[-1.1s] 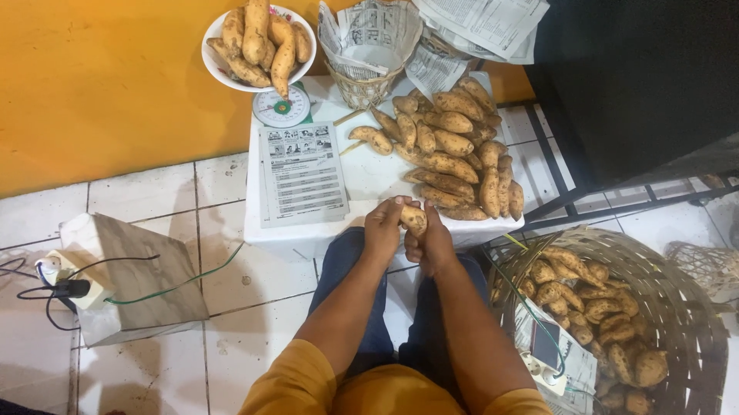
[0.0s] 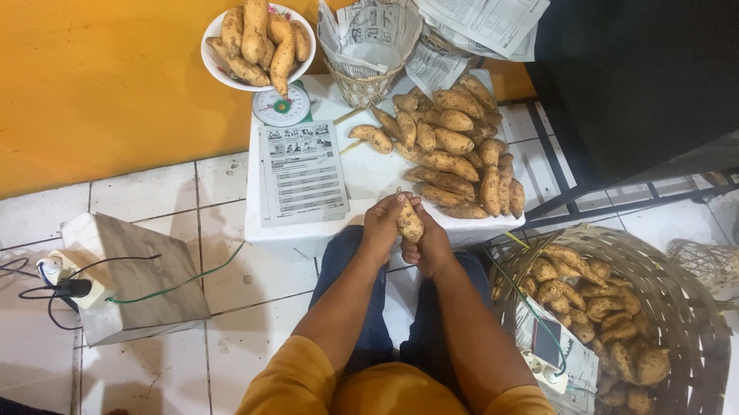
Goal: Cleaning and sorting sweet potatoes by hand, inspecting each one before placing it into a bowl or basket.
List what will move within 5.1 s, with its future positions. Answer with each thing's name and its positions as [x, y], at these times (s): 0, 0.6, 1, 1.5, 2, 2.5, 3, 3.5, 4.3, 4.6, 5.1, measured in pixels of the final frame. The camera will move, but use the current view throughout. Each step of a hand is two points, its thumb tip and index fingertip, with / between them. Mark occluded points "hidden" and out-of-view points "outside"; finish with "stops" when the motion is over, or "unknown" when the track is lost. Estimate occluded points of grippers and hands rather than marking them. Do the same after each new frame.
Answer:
small tan sweet potato: [409, 221] [418, 211] [409, 227] [425, 217] [430, 231] [423, 217] [198, 98] [184, 22] [206, 22] [204, 22] [205, 29]
left hand: [406, 195]/[412, 193] [416, 207]/[421, 219] [406, 197]/[421, 220] [432, 205]/[432, 227] [442, 232]/[429, 235] [416, 217]/[414, 225] [194, 103]/[202, 113] [176, 15]/[186, 38] [189, 0]/[177, 36] outside/[174, 35] [156, 6]/[176, 31]
right hand: [421, 207]/[401, 226] [440, 205]/[417, 220] [420, 206]/[418, 205] [441, 199]/[434, 212] [466, 197]/[452, 221] [496, 196]/[478, 217] [417, 185]/[415, 208] [388, 176]/[390, 197] [373, 172]/[372, 192] stops

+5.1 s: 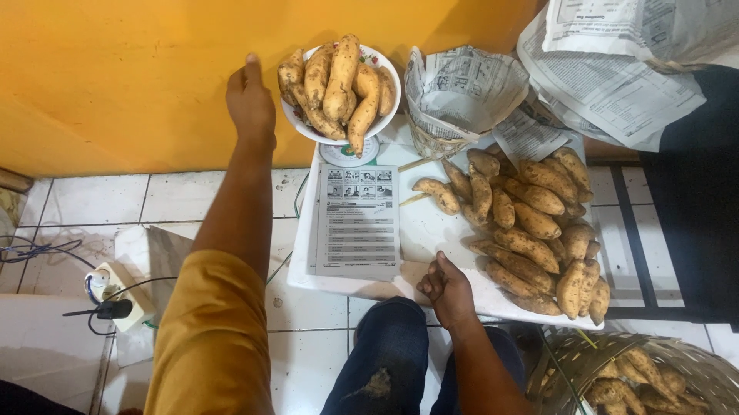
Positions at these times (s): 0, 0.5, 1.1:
left hand: [248, 57]/[263, 79] [355, 251]/[322, 227] [372, 268]/[329, 229]

